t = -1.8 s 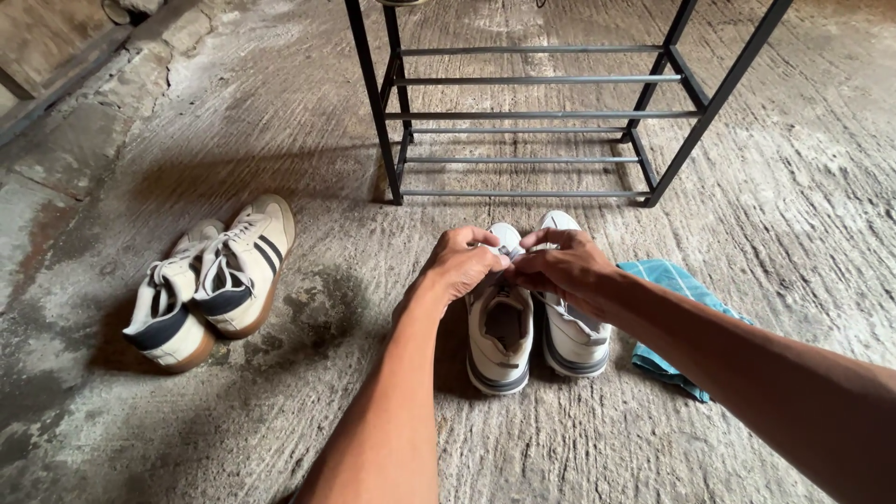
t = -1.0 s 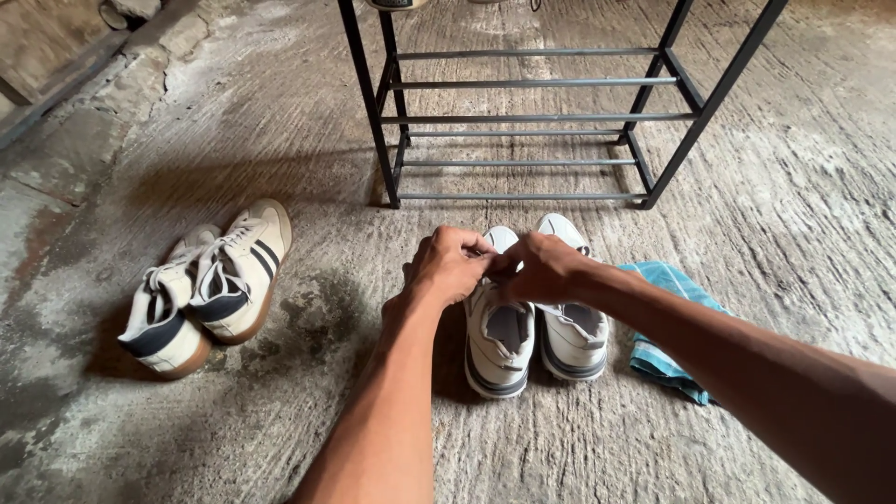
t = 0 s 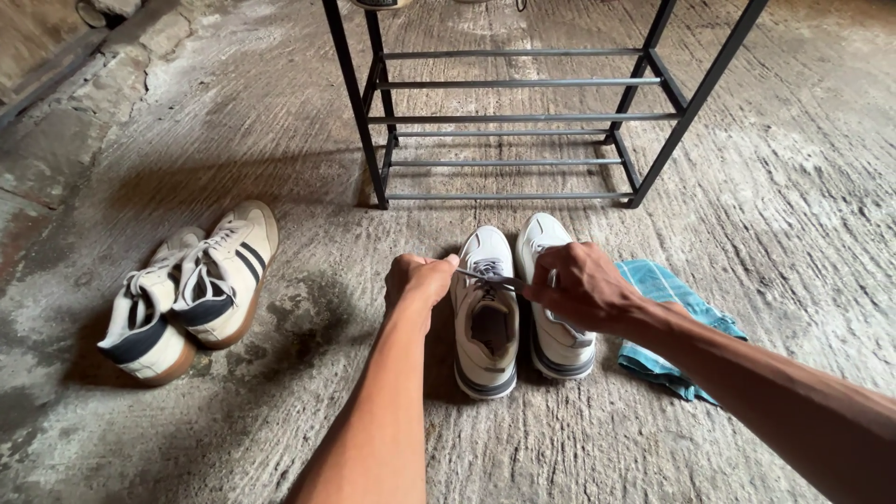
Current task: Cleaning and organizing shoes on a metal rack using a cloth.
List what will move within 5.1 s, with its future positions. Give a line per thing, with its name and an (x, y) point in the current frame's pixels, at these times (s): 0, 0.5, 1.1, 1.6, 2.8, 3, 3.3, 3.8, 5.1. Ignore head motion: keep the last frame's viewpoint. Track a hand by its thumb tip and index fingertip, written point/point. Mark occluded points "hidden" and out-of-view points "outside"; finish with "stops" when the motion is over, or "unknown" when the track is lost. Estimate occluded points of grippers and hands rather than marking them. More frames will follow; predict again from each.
white sneaker with grey laces: (486, 314) (488, 314) (477, 319) (482, 243) (478, 221) (477, 197) (504, 229) (486, 227) (534, 265)
blue plaid cloth: (675, 325) (675, 325) (673, 333) (657, 197) (653, 259) (656, 306) (651, 100) (577, 235) (619, 224)
left hand: (455, 261)/(436, 271) (481, 317)/(456, 285) (471, 307)/(459, 311) (436, 238)/(461, 241) (443, 208)/(477, 208) (431, 203)/(484, 188) (459, 221)/(483, 223) (453, 203)/(488, 197) (466, 218)/(527, 215)
right hand: (529, 291)/(542, 298) (597, 256)/(587, 250) (671, 298)/(685, 298) (635, 171)/(631, 163) (553, 197)/(466, 201) (564, 222)/(506, 232) (632, 83)/(574, 38) (549, 204)/(471, 164) (561, 204)/(506, 178)

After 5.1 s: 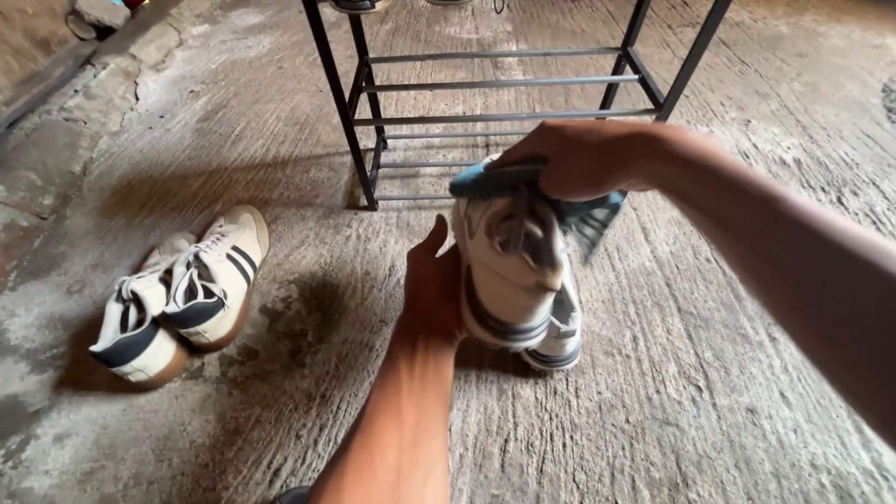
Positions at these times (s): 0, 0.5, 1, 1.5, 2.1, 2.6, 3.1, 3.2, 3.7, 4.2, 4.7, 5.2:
white sneaker with grey laces: (510, 259) (488, 248) (499, 265) (479, 255) (500, 235) (479, 253) (486, 244) (496, 248) (435, 211) (470, 230) (444, 233) (432, 232)
blue plaid cloth: (546, 196) (614, 123) (469, 180) hidden (582, 101) (499, 184) (539, 134) (497, 167) (505, 281) (547, 141) (521, 205) (543, 247)
left hand: (443, 215)/(502, 211) (439, 189)/(492, 206) (424, 190)/(485, 231) (423, 217)/(446, 210) (432, 192)/(493, 208) (424, 198)/(475, 215) (454, 167)/(471, 197) (458, 164)/(462, 194) (401, 165)/(437, 182) (394, 193)/(447, 196) (371, 170)/(431, 153) (371, 195)/(415, 182)
right hand: (529, 197)/(477, 175) (623, 99)/(582, 74) (519, 215)/(458, 173) (536, 218)/(461, 247) (599, 93)/(546, 53) (527, 195)/(446, 178) (563, 133)/(494, 105) (541, 155)/(470, 119) (539, 260)/(458, 292) (575, 132)/(531, 88) (508, 185)/(442, 155) (564, 194)/(485, 204)

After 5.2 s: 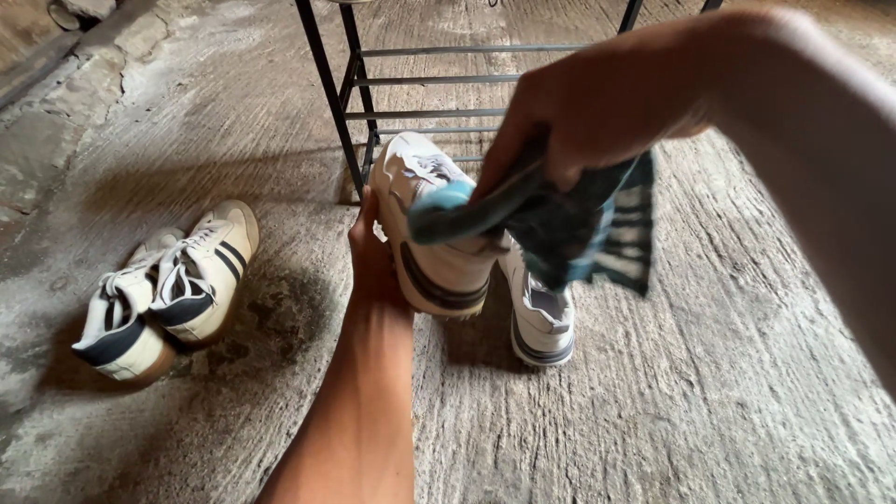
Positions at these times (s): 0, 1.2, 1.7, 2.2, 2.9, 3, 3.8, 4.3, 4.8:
white sneaker with grey laces: (431, 224) (463, 283) (462, 289) (464, 288) (501, 223) (501, 221) (496, 195) (480, 239) (478, 244)
white sneaker with grey laces: (540, 311) (540, 311) (540, 311) (531, 270) (588, 197) (593, 194) (592, 178) (583, 199) (604, 209)
blue plaid cloth: (560, 217) (643, 288) (646, 325) stops
left hand: (370, 187)/(414, 174) (420, 244)/(433, 260) (450, 247)/(447, 254) (460, 308)/(445, 297) (455, 218)/(473, 223) (472, 215)/(486, 221) (459, 191)/(486, 194) (449, 230)/(485, 221) (448, 230)/(479, 231)
right hand: (566, 183)/(486, 194) (598, 277)/(607, 256) (573, 289)/(565, 256) (546, 306)/(551, 308) (607, 243)/(592, 225) (628, 206)/(580, 215) (638, 195)/(593, 197) (620, 218)/(576, 219) (613, 219)/(567, 235)

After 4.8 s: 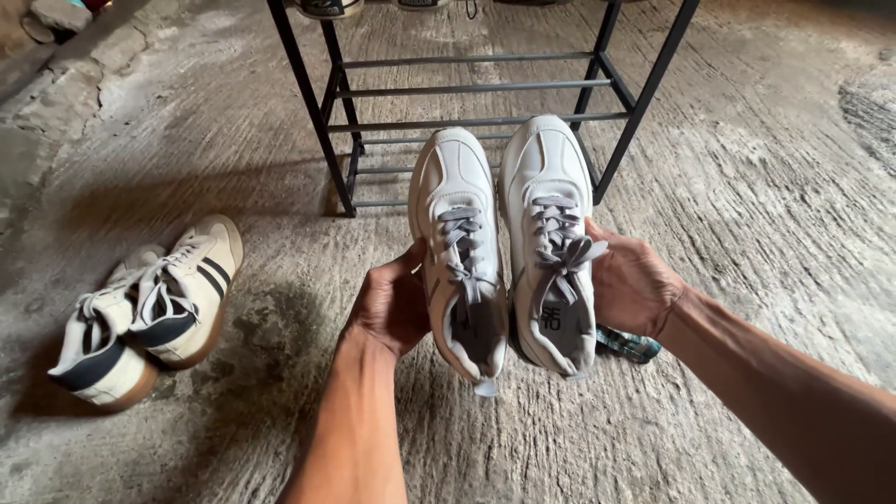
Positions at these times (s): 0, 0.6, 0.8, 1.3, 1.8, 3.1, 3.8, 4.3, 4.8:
white sneaker with grey laces: (458, 253) (462, 233) (466, 231) (470, 238) (469, 234) (438, 239) (469, 233) (472, 217) (454, 218)
white sneaker with grey laces: (547, 245) (573, 220) (573, 218) (565, 225) (555, 235) (544, 225) (566, 235) (575, 225) (572, 227)
left hand: (426, 241)/(459, 239) (420, 231)/(451, 228) (411, 226)/(448, 227) (442, 221)/(467, 231) (463, 214)/(457, 227) (397, 217)/(455, 228) (456, 208)/(447, 218) (402, 213)/(434, 220) (434, 223)/(454, 222)
right hand: (593, 223)/(549, 240) (618, 197)/(590, 202) (610, 186)/(567, 198) (626, 155)/(553, 209) (558, 210)/(526, 232) (583, 229)/(548, 221) (586, 219)/(553, 223) (616, 182)/(567, 205) (612, 198)/(586, 209)

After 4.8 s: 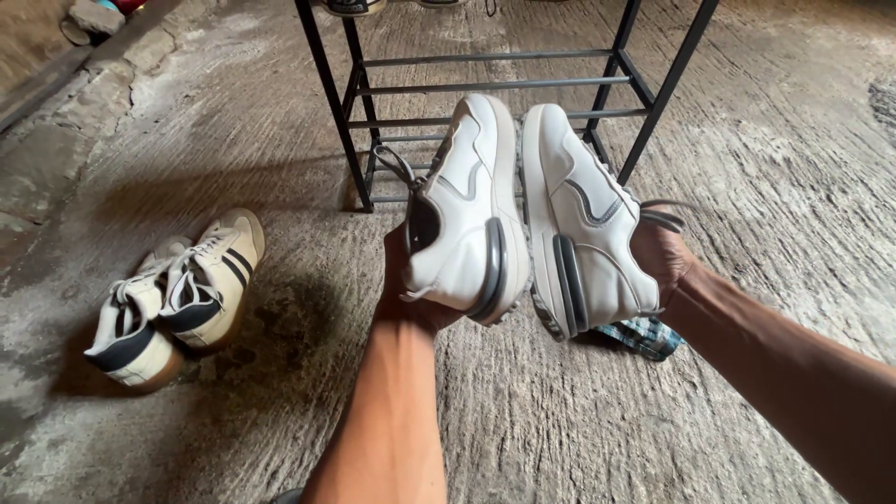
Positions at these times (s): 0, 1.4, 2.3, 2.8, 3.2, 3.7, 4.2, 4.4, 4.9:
white sneaker with grey laces: (469, 213) (441, 224) (414, 166) (382, 91) (370, 28) outside outside outside (400, 8)
white sneaker with grey laces: (585, 224) (520, 210) (507, 167) (476, 113) (462, 83) (441, 59) (442, 53) (438, 48) (430, 48)
left hand: (450, 218)/(469, 217) (395, 234)/(441, 213) (414, 193)/(420, 183) (358, 134)/(387, 122) (355, 103)/(372, 103) (353, 69)/(371, 68) (354, 58)/(370, 66) (368, 53)/(374, 80) (345, 75)/(349, 97)
right hand: (626, 195)/(600, 206) (560, 220)/(533, 198) (549, 186)/(514, 189) (512, 112)/(486, 107) (495, 74)/(468, 73) (468, 50)/(446, 54) (467, 21)/(451, 60) (452, 27)/(473, 55) (461, 86)/(473, 93)

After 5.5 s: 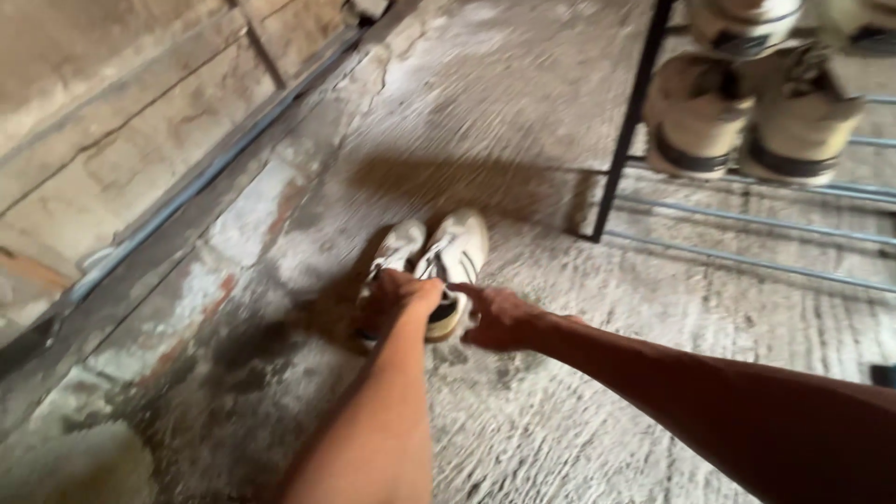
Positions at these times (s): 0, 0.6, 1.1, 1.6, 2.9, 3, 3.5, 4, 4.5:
blue plaid cloth: (849, 438) (849, 438) (849, 438) (849, 438) (849, 438) (849, 438) (849, 287) (848, 396) outside
cream sneaker with black stripes: (392, 269) (383, 305) (568, 360) (713, 371) (711, 415) (706, 413) (707, 389) (726, 389) (708, 386)
cream sneaker with black stripes: (451, 269) (449, 297) (649, 373) (826, 413) (871, 467) stops
left hand: (430, 289)/(395, 287) (444, 315)/(411, 312) (650, 408)/(591, 364) (788, 443)/(723, 378) (698, 432)/(686, 422) (702, 433)/(690, 421) (699, 415)/(674, 388) (725, 399)/(724, 379) (695, 393)/(682, 390)
right hand: (460, 331)/(454, 283) (464, 308)/(467, 319) (660, 396)/(664, 396) (811, 448)/(822, 450) (885, 451)/(876, 425) outside (858, 334)/(869, 303) outside/(822, 365) (893, 461)/outside

